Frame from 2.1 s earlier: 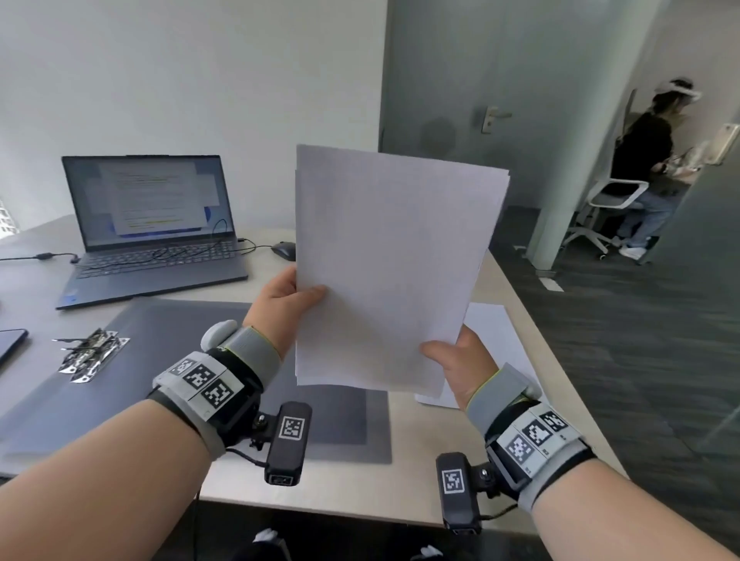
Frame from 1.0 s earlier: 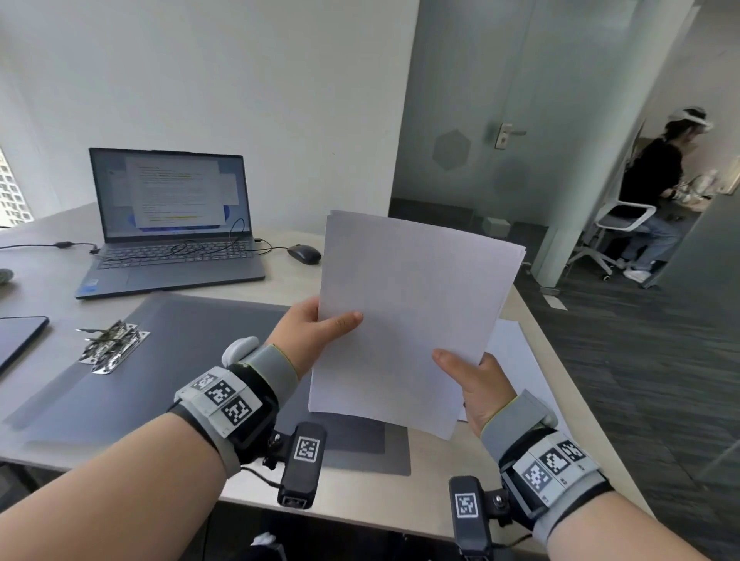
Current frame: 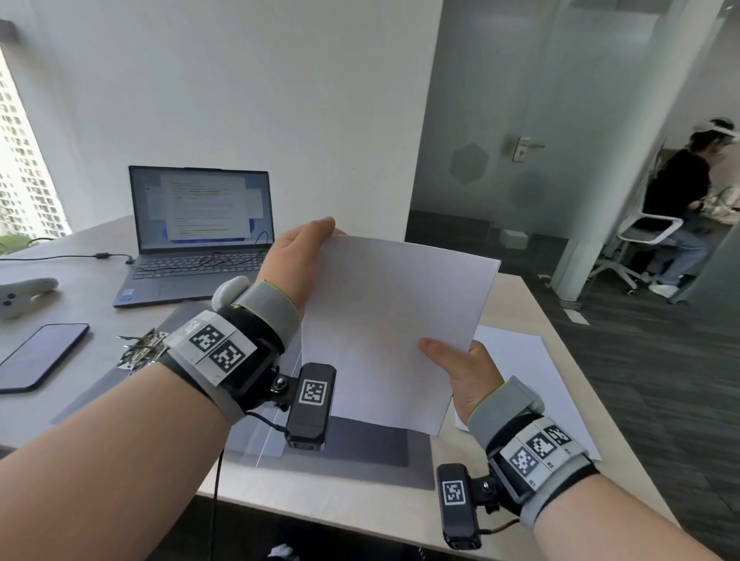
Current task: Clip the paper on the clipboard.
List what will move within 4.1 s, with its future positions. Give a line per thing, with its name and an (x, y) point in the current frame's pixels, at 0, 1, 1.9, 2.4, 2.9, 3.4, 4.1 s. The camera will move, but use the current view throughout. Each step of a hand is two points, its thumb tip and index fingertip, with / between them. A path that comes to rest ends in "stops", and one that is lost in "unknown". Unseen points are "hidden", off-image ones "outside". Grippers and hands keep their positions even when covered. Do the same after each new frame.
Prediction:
stack of white paper: (390, 332) (364, 408) (359, 408) (357, 400) (356, 398) (357, 391) (356, 391)
left hand: (328, 218)/(345, 239) (336, 367)/(324, 375) (297, 380)/(308, 368) (297, 379)/(304, 367) (298, 377)/(299, 369) (292, 384)/(305, 363) (293, 383)/(303, 369)
right hand: (418, 344)/(415, 335) (409, 403)/(402, 395) (418, 398)/(409, 388) (416, 388)/(415, 376) (417, 397)/(409, 382) (416, 394)/(412, 373) (412, 384)/(412, 367)

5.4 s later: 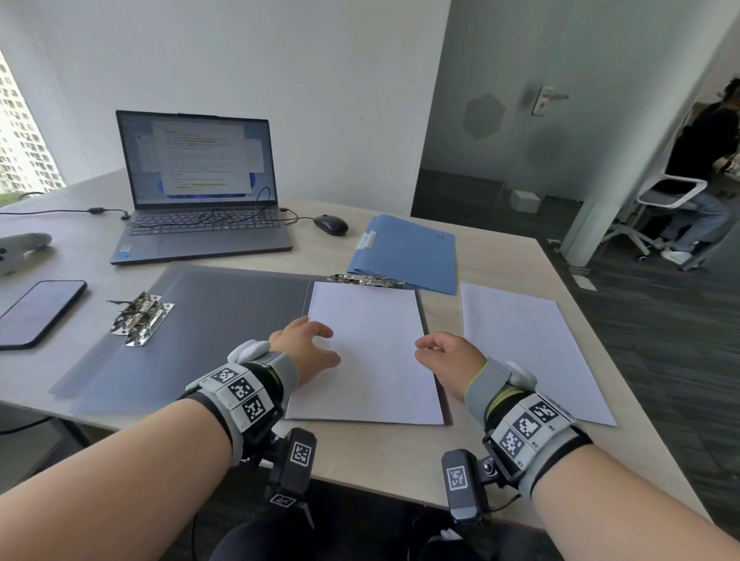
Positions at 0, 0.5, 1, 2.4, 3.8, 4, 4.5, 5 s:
left hand: (339, 358)/(333, 335) (362, 438)/(364, 356) (365, 424)/(358, 361) (336, 309)/(326, 301) (344, 325)/(330, 296) stops
right hand: (418, 350)/(415, 341) (391, 429)/(383, 359) (393, 428)/(383, 365) (425, 287)/(416, 292) (369, 271)/(362, 259) (368, 275)/(359, 263) (364, 286)/(350, 273) (363, 288)/(350, 276)

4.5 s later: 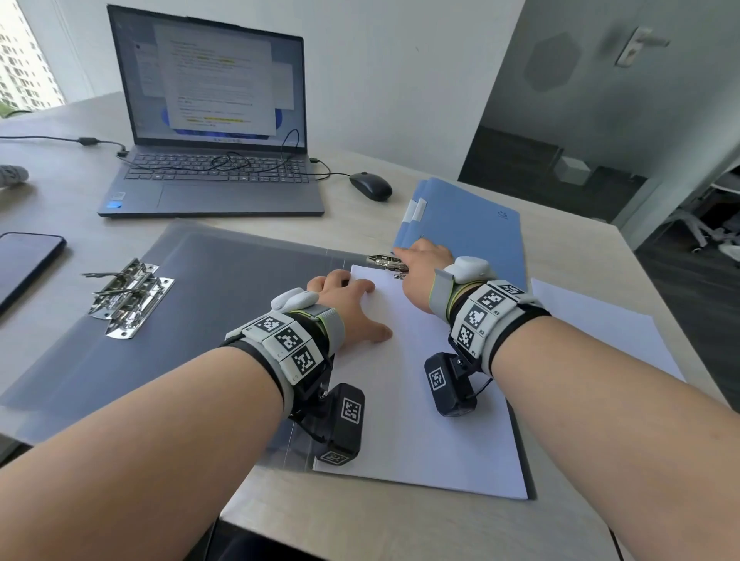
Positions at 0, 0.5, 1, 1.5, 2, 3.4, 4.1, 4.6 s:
stack of white paper: (413, 376) (413, 377) (420, 392) (430, 419) (425, 415) (431, 427) stops
left hand: (387, 328)/(371, 286) (389, 328)/(372, 286) (391, 343)/(375, 296) (398, 362)/(383, 312) (392, 312)/(376, 283) (395, 287)/(385, 280) (391, 324)/(381, 282) (389, 325)/(380, 288)
right hand: (416, 277)/(397, 257) (415, 281)/(397, 261) (433, 281)/(406, 258) (442, 303)/(409, 272) (446, 296)/(420, 267) (442, 313)/(425, 279) (435, 321)/(407, 283) (427, 322)/(403, 297)

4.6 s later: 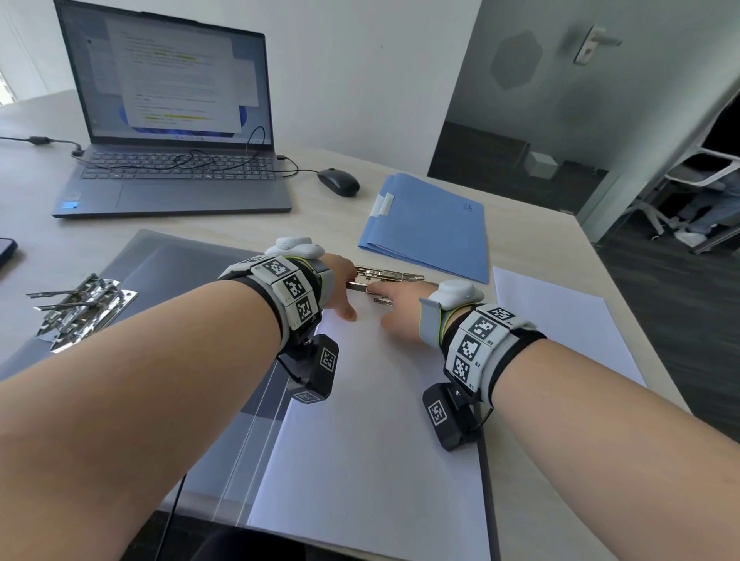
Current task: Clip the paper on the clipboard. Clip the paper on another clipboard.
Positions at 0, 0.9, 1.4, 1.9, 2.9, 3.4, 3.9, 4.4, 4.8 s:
stack of white paper: (567, 324) (567, 324) (567, 324) (567, 324) (580, 381) (597, 288) (560, 327) (567, 334) (442, 344)
left hand: (355, 316)/(346, 281) (349, 307)/(346, 273) (443, 326)/(440, 301) (578, 405)/(544, 366) (530, 394)/(535, 387) (556, 328)/(545, 296) (548, 387)/(522, 341) (533, 353)/(526, 350) (390, 333)/(379, 344)
right hand: (391, 311)/(368, 289) (417, 311)/(406, 293) (594, 368)/(581, 371) (662, 406)/(642, 396) (666, 442)/(644, 423) (664, 403)/(662, 370) (623, 391)/(620, 378) (629, 380)/(632, 375) (507, 363)/(497, 353)

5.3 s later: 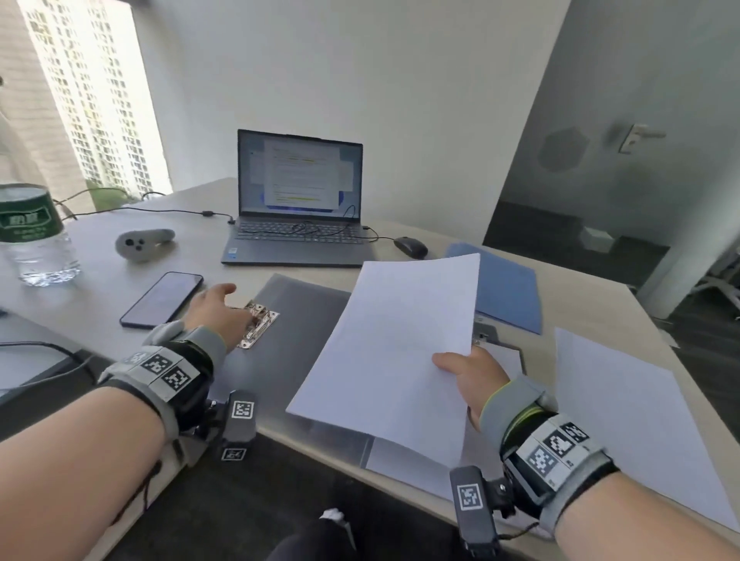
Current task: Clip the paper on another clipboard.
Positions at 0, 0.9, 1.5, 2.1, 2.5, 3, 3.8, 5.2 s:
stack of white paper: (395, 347) (330, 347) (342, 348) (324, 365) (323, 368) (323, 368) (325, 374) (321, 375)
left hand: (247, 317)/(237, 288) (250, 318)/(247, 324) (259, 308)/(260, 312) (259, 311)/(252, 313) (258, 311)/(252, 314) (256, 314)/(252, 318) (256, 314)/(255, 317) (251, 331)/(262, 323)
right hand: (435, 360)/(427, 353) (357, 342)/(355, 347) (363, 349)/(365, 353) (352, 359)/(356, 359) (358, 358)/(362, 360) (361, 342)/(360, 352) (382, 370)/(376, 369) (383, 375)/(378, 371)

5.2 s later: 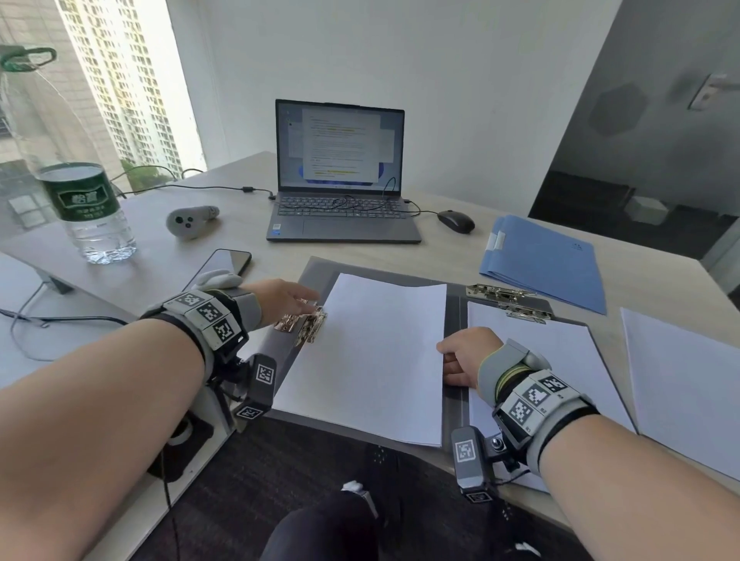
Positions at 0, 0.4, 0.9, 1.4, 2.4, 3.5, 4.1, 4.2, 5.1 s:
stack of white paper: (373, 354) (372, 354) (374, 353) (373, 353) (375, 354) (405, 347) hidden hidden hidden
gray clipboard folder: (456, 370) (456, 370) (456, 370) (456, 370) (456, 370) (462, 371) (522, 348) (545, 349) (564, 375)
left hand: (309, 310)/(317, 301) (305, 320)/(319, 303) (313, 340)/(319, 303) (311, 336)/(314, 306) (307, 325)/(300, 310) (352, 366)/(354, 285) (578, 323)/(513, 291) (611, 341)/(543, 297) (566, 351)/(529, 356)
right hand: (444, 356)/(438, 353) (444, 356)/(437, 352) (445, 357)/(438, 353) (445, 358)/(438, 352) (443, 353)/(438, 349) (490, 392)/(485, 400) outside/(646, 358) outside/(691, 354) (695, 463)/(698, 417)

